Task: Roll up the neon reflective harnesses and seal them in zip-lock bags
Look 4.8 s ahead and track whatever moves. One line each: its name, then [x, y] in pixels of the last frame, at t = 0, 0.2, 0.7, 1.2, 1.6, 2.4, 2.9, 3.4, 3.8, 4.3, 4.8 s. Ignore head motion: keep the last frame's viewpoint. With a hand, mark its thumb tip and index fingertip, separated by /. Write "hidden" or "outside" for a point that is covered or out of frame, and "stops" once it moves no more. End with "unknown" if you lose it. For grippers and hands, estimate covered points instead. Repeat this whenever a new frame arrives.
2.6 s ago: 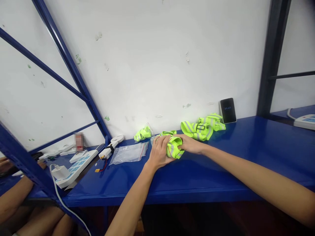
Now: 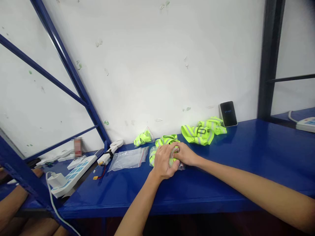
left hand: [179, 161]/[178, 145] [164, 149]/[167, 139] [175, 150]/[176, 137] [176, 141]/[175, 146] [168, 142]/[171, 147] [171, 145]/[173, 149] [172, 146]/[172, 148] [168, 143]/[169, 145] [170, 145]/[171, 145] stops
right hand: [170, 155]/[171, 154] [169, 154]/[168, 150] [173, 151]/[171, 147] [176, 155]/[173, 155] [174, 151]/[174, 154] [174, 154]/[173, 153] [175, 152]/[176, 154] [173, 152]/[172, 154] [173, 149]/[180, 156] [174, 148]/[178, 155] [173, 151]/[174, 154]

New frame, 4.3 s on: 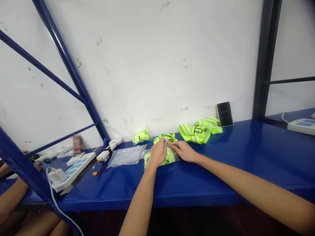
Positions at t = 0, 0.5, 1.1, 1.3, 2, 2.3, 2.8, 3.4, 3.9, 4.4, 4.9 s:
right hand: [170, 146]/[174, 152] [169, 148]/[170, 151] [169, 147]/[168, 151] [169, 148]/[169, 151] [169, 148]/[169, 151] [169, 148]/[171, 152] [170, 148]/[170, 151] [169, 148]/[170, 150] [169, 147]/[168, 147] stops

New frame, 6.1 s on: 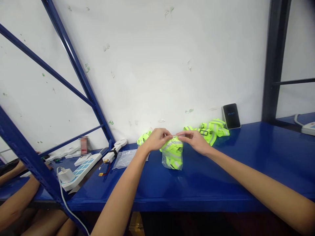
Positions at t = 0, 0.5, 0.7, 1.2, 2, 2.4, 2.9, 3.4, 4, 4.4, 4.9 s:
neon reflective harness: [173, 154] [172, 155] [173, 155] [174, 155] [174, 156] [174, 156] [174, 157] [174, 157] [174, 158] [174, 160] [175, 169]
clear zip-lock bag: [173, 153] [172, 154] [173, 154] [174, 154] [174, 155] [174, 155] [174, 155] [174, 155] [174, 157] [174, 159] [175, 168]
left hand: [173, 137]/[173, 140] [171, 137]/[172, 141] [171, 138]/[172, 141] [175, 139]/[175, 141] [173, 140]/[173, 142] [173, 140]/[172, 142] [174, 140]/[175, 141] [171, 140]/[172, 142] [172, 142]/[172, 143] [173, 144]/[172, 145] [176, 166]/[171, 168]
right hand: [178, 138]/[175, 136] [178, 138]/[176, 139] [178, 137]/[177, 139] [177, 139]/[176, 141] [177, 140]/[176, 141] [176, 140]/[175, 141] [176, 140]/[175, 142] [177, 139]/[176, 142] [176, 142]/[175, 143] [176, 143]/[176, 145] [182, 162]/[186, 160]

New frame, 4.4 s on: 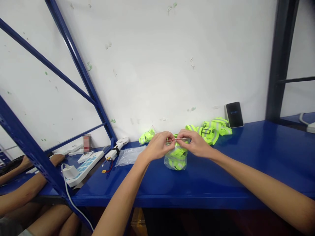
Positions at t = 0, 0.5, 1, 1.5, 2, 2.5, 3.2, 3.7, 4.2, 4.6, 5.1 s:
neon reflective harness: [176, 157] [178, 166] [177, 169] [153, 148] [133, 132] [136, 137] stops
clear zip-lock bag: [176, 156] [178, 165] [177, 169] [153, 149] [133, 130] [136, 136] stops
neon reflective harness with black buckle: hidden [172, 143] [172, 143] [172, 143] [171, 142] [169, 143] [172, 136] [168, 135] [177, 140] [180, 144] [178, 138]
left hand: [175, 142]/[174, 143] [178, 163]/[173, 166] [178, 175]/[179, 178] [138, 141]/[139, 142] [134, 130]/[133, 131] [157, 139]/[161, 137] [171, 147]/[170, 138] [154, 129]/[161, 128] unknown
right hand: [178, 141]/[178, 143] [185, 159]/[189, 158] [191, 171]/[187, 172] [181, 144]/[174, 131] [176, 151]/[171, 137] [176, 146]/[170, 138] [185, 128]/[182, 124] [181, 147]/[178, 138] [183, 132]/[180, 136] [183, 145]/[175, 136] [186, 131]/[185, 127]

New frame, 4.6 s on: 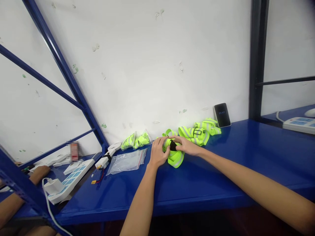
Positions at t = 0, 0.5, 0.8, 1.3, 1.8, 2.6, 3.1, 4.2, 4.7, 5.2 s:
neon reflective harness with black buckle: [173, 148] [171, 142] [163, 145] [165, 149] [170, 149] [168, 149] [168, 149] [170, 152] [169, 149] [170, 133]
left hand: [169, 147]/[169, 137] [166, 142]/[164, 139] [157, 140]/[156, 138] [167, 142]/[156, 132] [164, 139]/[163, 135] [161, 141]/[162, 138] [160, 145]/[160, 139] [162, 143]/[159, 141] [160, 142]/[156, 133] [169, 148]/[162, 135]
right hand: [176, 148]/[167, 139] [178, 133]/[177, 130] [174, 136]/[172, 134] [171, 139]/[168, 136] [171, 137]/[169, 128] [174, 144]/[169, 135] [169, 144]/[168, 134] [171, 146]/[168, 132] [171, 148]/[166, 132] [173, 127]/[175, 113]

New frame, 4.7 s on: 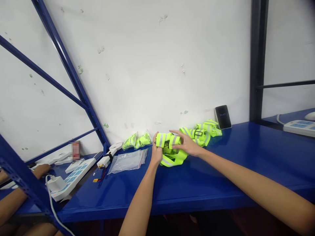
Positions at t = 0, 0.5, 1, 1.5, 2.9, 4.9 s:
neon reflective harness with black buckle: [171, 149] [173, 133] [169, 124] [169, 143] [164, 150] [168, 136]
left hand: [163, 141]/[158, 133] [171, 147]/[164, 135] [154, 138]/[151, 132] [156, 141]/[158, 139] unknown
right hand: [173, 148]/[169, 132] [175, 126]/[178, 113] [178, 112]/[182, 109] [171, 123]/[172, 115] [175, 130]/[172, 122] [182, 133]/[178, 135]

